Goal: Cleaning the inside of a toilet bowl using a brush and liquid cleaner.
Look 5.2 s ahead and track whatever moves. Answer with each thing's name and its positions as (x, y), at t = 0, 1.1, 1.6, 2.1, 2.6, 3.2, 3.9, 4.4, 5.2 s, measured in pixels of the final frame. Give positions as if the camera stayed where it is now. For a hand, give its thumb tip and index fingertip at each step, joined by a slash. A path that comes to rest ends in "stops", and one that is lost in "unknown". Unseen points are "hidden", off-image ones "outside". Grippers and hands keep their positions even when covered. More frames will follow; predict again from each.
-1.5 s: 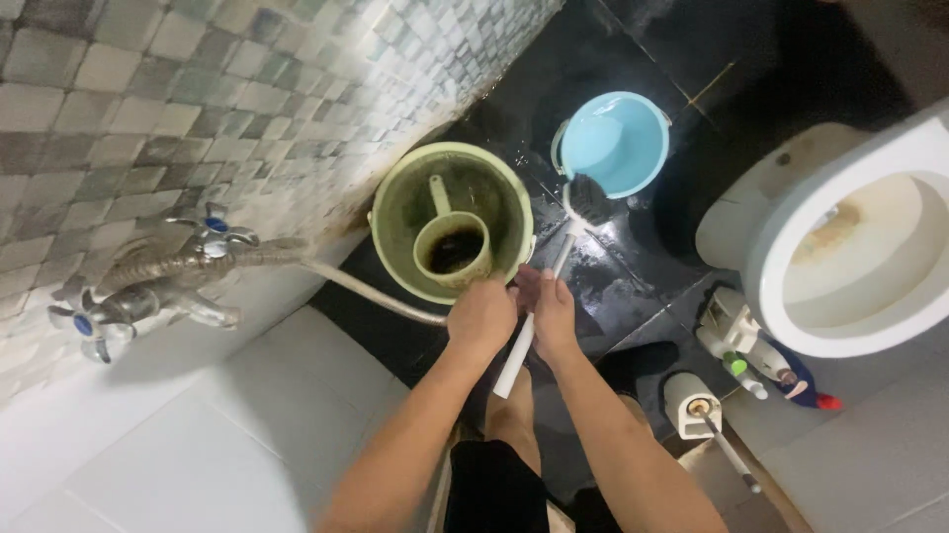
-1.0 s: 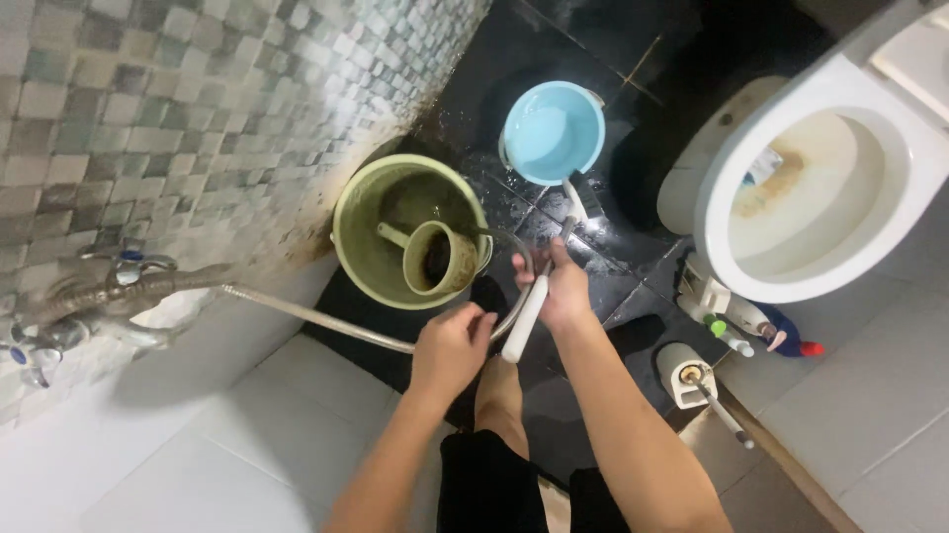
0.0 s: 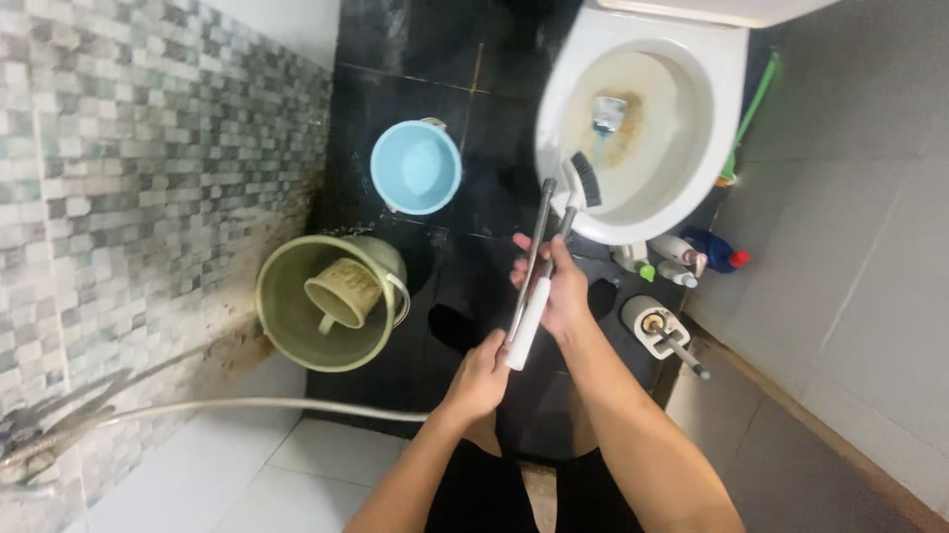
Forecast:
toilet brush with white handle and dark bristles: (553, 255) (706, 297) (638, 253) (632, 253) (658, 261) (668, 264) (662, 280) (655, 291) (660, 295)
flexible metal water hose: (326, 406) (420, 337) (382, 319) (382, 317) (400, 309) (389, 314) (368, 323) (354, 325) (382, 309)
left hand: (509, 349)/(509, 343) (593, 238)/(588, 224) (591, 226)/(587, 216) (608, 226)/(605, 219) (631, 217)/(626, 215) (613, 225)/(609, 222) (565, 247)/(558, 241) (539, 214)/(532, 208) (605, 167)/(600, 158)
right hand: (556, 243)/(539, 259) (710, 282)/(679, 288) (643, 238)/(618, 242) (629, 240)/(622, 241) (654, 264)/(659, 253) (662, 269)/(663, 258) (655, 276)/(657, 269) (647, 286)/(647, 277) (651, 289)/(647, 281)

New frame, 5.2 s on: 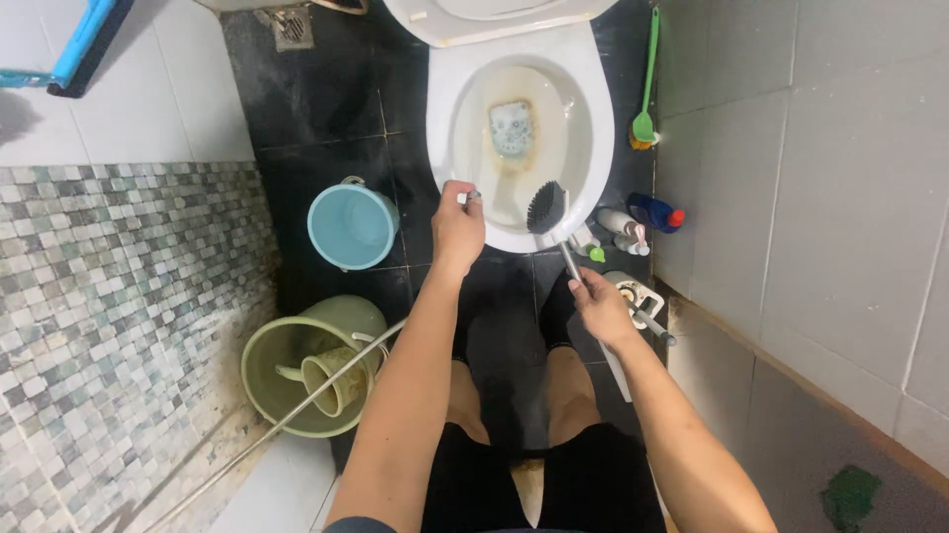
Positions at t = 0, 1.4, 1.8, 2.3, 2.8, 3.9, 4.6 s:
toilet brush with white handle and dark bristles: (581, 286) (612, 320) (587, 319) (541, 301) (545, 258) (597, 290) (600, 293)
flexible metal water hose: (308, 401) (349, 414) (324, 424) (315, 420) (331, 428) (316, 419) (316, 416)
left hand: (476, 197)/(470, 189) (542, 307)/(537, 299) (496, 314)/(493, 307) (506, 296)/(503, 287) (532, 315)/(531, 301) (482, 270)/(478, 264) (470, 249)/(466, 242)
right hand: (570, 285)/(568, 275) (605, 311)/(596, 305) (579, 312)/(574, 305) (531, 290)/(525, 291) (538, 239)/(529, 240) (583, 275)/(584, 285) (586, 279)/(588, 291)

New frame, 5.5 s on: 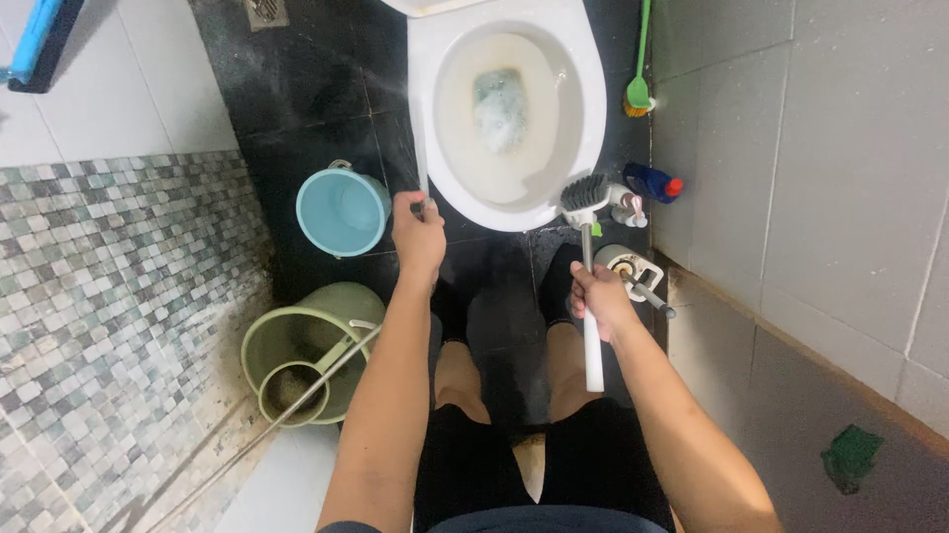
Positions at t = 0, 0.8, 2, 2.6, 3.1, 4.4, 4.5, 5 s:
toilet brush with white handle and dark bristles: (589, 278) (608, 292) (607, 302) (632, 320) (621, 317) (533, 242) (525, 256) (559, 315)
flexible metal water hose: (297, 406) (343, 379) (326, 413) (374, 392) (335, 387) (324, 416) (315, 416) (300, 424)
left hand: (434, 204)/(425, 198) (539, 189)/(535, 179) (483, 282)/(478, 277) (563, 226)/(556, 218) (461, 160)/(455, 156) (497, 275)/(490, 265) (481, 268)/(473, 262) (448, 292)/(443, 291)
right hand: (574, 263)/(580, 278) (595, 279)/(600, 294) (593, 287)/(599, 300) (621, 304)/(624, 317) (608, 299)/(614, 313) (515, 225)/(515, 233) (510, 247)/(511, 254) (547, 320)/(551, 307)

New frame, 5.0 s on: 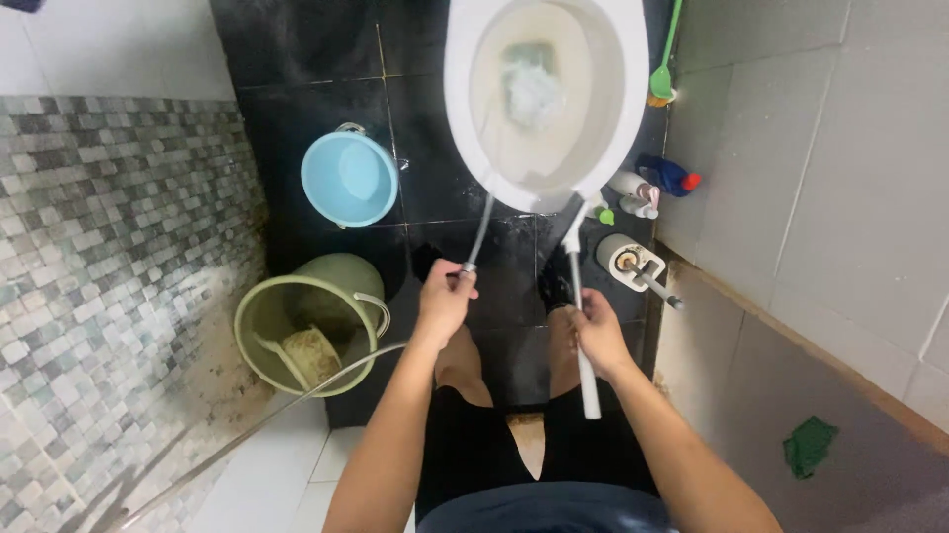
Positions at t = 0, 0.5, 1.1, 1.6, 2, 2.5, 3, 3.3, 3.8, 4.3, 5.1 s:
toilet brush with white handle and dark bristles: (578, 305) (586, 307) (574, 320) (345, 355) (214, 409) (249, 386) (398, 350) (479, 356) (535, 357) (466, 381) (432, 393)
flexible metal water hose: (304, 397) (340, 376) (272, 431) (209, 463) (151, 467) (228, 453) (228, 453) (228, 453) (228, 453) (228, 453) (235, 449)
left hand: (470, 272)/(463, 271) (525, 265)/(523, 270) (388, 323)/(383, 326) (299, 359)/(305, 358) (211, 402)/(197, 394) (199, 347)/(190, 347) (380, 330)/(404, 330) (481, 326)/(488, 328) (533, 323)/(538, 329) (430, 361)/(439, 354) (394, 354)/(392, 350)
right hand: (567, 309)/(571, 296) (581, 309)/(573, 309) (566, 325)/(565, 329) (339, 367)/(342, 367) (205, 418)/(219, 423) (240, 393)/(251, 399) (389, 359)/(395, 365) (471, 383)/(472, 355) (529, 375)/(525, 363) (471, 403)/(464, 383) (429, 400)/(422, 384)

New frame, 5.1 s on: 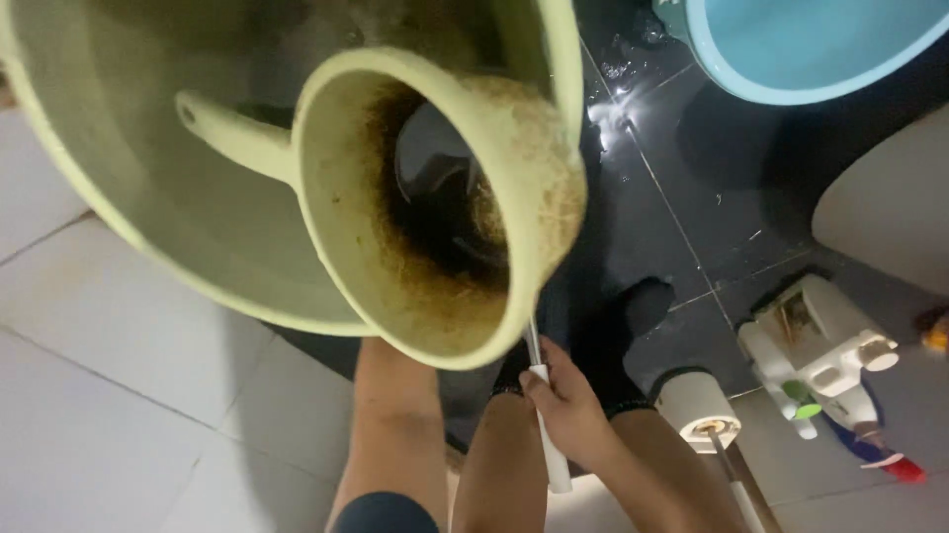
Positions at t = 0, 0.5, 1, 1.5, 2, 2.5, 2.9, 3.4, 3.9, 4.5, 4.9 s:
toilet brush with white handle and dark bristles: (538, 370) (511, 371) (611, 447) outside (661, 465) (601, 484) (689, 456) outside outside outside outside
flexible metal water hose: (135, 149) (143, 149) (153, 251) (150, 158) (191, 281) (180, 261) (249, 252) (211, 210) stops
blue toilet cleaner bottle: (863, 437) (863, 437) (863, 437) (863, 437) (863, 437) (863, 437) (863, 437) (863, 437) (863, 437) (923, 392) (944, 401)
red bottle cap: (906, 471) (906, 471) (906, 471) (906, 471) (906, 471) (906, 471) (906, 471) (906, 471) (906, 471) (934, 434) outside
left hand: (463, 235)/(459, 226) (467, 238)/(463, 231) (368, 375)/(355, 378) (454, 109)/(445, 121) (412, 182)/(417, 186) (347, 193)/(392, 192) (497, 183)/(512, 235) outside outside outside outside
right hand: (526, 378)/(526, 338) (501, 386)/(502, 358) (597, 490)/(581, 439) outside/(607, 509) outside/(633, 477) outside/(571, 522) outside/(684, 484) outside outside outside outside

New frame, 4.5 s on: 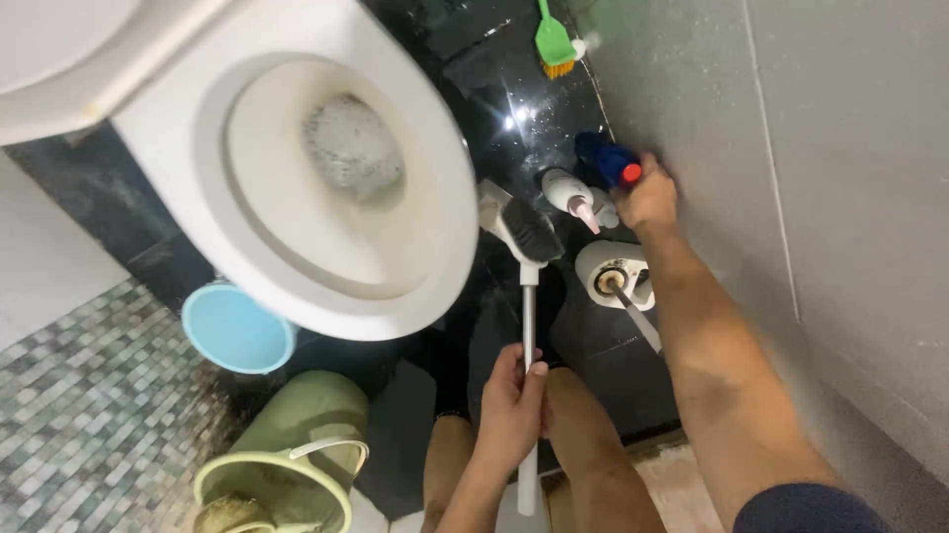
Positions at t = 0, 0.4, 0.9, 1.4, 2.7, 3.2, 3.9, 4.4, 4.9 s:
toilet brush with white handle and dark bristles: (528, 352) (525, 342) (481, 367) (498, 340) (482, 410) (487, 501) outside stops
blue toilet cleaner bottle: (605, 157) (609, 153) (640, 212) (639, 250) (588, 361) (546, 485) outside outside outside
red bottle cap: (630, 175) (640, 168) (687, 251) (696, 296) (653, 416) (604, 520) hidden hidden outside
left hand: (541, 361)/(541, 354) (530, 367)/(526, 341) (488, 376)/(465, 350) (521, 401)/(510, 391) (499, 467)/(471, 428) outside unknown
right hand: (615, 191)/(637, 154) (620, 178)/(639, 154) (647, 257)/(672, 241) (641, 312)/(668, 291) (600, 484)/(620, 455) outside unknown

